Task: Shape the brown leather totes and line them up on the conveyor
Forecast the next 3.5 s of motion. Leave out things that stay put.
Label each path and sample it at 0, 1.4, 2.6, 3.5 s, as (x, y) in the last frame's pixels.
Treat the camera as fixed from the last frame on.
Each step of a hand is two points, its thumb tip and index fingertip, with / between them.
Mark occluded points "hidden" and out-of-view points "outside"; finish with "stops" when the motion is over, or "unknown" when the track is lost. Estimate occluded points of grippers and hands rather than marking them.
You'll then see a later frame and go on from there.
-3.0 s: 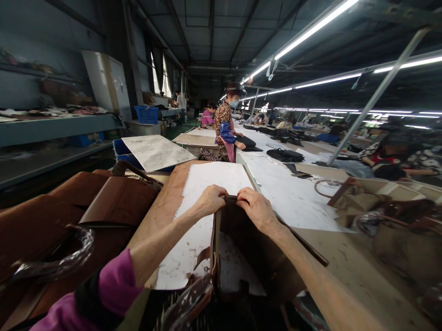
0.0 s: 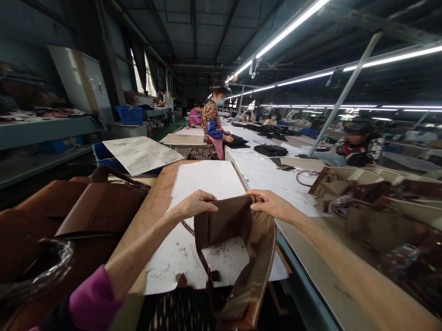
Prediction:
brown leather tote: (235, 253) (232, 244) (228, 245) (230, 247)
left hand: (218, 211)/(222, 210) (228, 205)/(227, 207) (228, 204)/(231, 204) (221, 190)/(222, 195)
right hand: (255, 209)/(243, 200) (247, 201)/(245, 200) (243, 198)/(238, 200) (238, 200)/(236, 203)

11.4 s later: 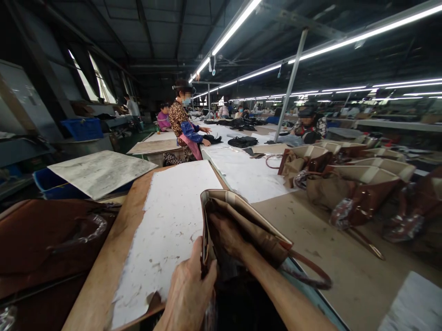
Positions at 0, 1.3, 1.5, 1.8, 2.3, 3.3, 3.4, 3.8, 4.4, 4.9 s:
brown leather tote: (238, 239) (247, 236) (246, 237) (249, 235) (236, 242) stops
left hand: (210, 260)/(205, 241) (217, 199)/(232, 183) (220, 201)/(237, 191) (234, 202)/(243, 195) (209, 203)/(213, 202) (212, 200)/(223, 198) (216, 201)/(232, 195) (224, 203)/(227, 205) (223, 200)/(225, 203) (222, 200)/(223, 201)

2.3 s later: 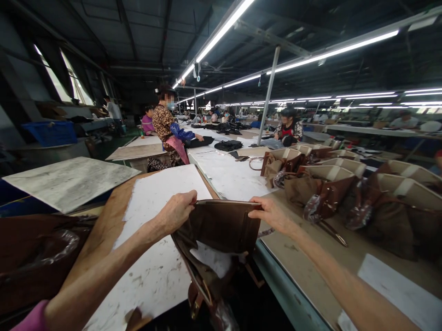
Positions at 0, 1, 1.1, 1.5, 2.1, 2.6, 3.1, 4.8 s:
left hand: (191, 207)/(195, 206) (194, 204)/(205, 201) (198, 205)/(213, 197) (206, 206)/(209, 208) (205, 204)/(208, 206) (205, 203)/(205, 204) (208, 203)/(213, 202) (209, 208)/(214, 207)
right hand: (251, 213)/(250, 212) (241, 212)/(236, 202) (241, 212)/(236, 203) (244, 214)/(243, 205) (242, 207)/(239, 207) (241, 206)/(239, 208) (232, 204)/(233, 205) unknown

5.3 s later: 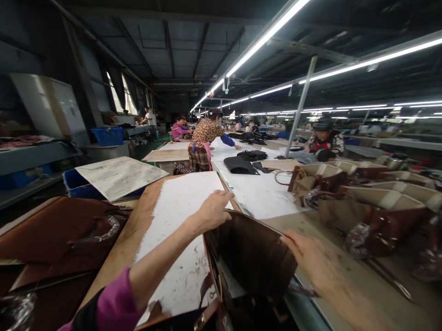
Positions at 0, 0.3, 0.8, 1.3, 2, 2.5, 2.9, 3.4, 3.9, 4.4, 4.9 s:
brown leather tote: (249, 262) (246, 263) (245, 262) (245, 261) (239, 260) (240, 261) (242, 261) (239, 260) (237, 262) (241, 258) (242, 256)
left hand: (231, 218)/(236, 201) (216, 220)/(216, 212) (213, 213)/(217, 212) (213, 215)/(216, 211) (209, 210)/(214, 201) (214, 207)/(216, 209) (218, 209)/(220, 211) (215, 205)/(219, 208) (212, 207)/(216, 209) (217, 203)/(222, 203) (223, 203)/(226, 204)
right hand: (285, 238)/(283, 244) (263, 223)/(264, 227) (231, 211)/(231, 210) (233, 211)/(233, 210) (236, 210)/(237, 210) (241, 211)/(243, 212) (241, 212)/(244, 212) (234, 213)/(237, 209) (233, 211)/(235, 211) (236, 206)/(238, 207) (233, 203)/(234, 205)

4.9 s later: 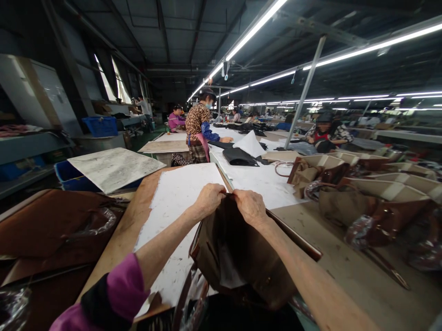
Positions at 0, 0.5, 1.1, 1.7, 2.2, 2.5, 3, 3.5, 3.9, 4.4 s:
brown leather tote: (243, 250) (247, 253) (250, 256) (227, 251) (228, 259) (230, 260) stops
left hand: (223, 196)/(227, 196) (224, 195)/(226, 197) (227, 192)/(230, 193) (218, 216)/(218, 203) (209, 208)/(210, 217) (212, 211)/(214, 217) (205, 223)/(207, 215) (208, 209)/(217, 201) (218, 210)/(220, 210) (224, 219)/(225, 224)
right hand: (234, 196)/(235, 198) (244, 201)/(247, 207) (252, 209)/(261, 221) (247, 207)/(239, 196) (239, 203)/(240, 205) (241, 203)/(244, 208) (238, 205)/(237, 209) (248, 206)/(249, 213) stops

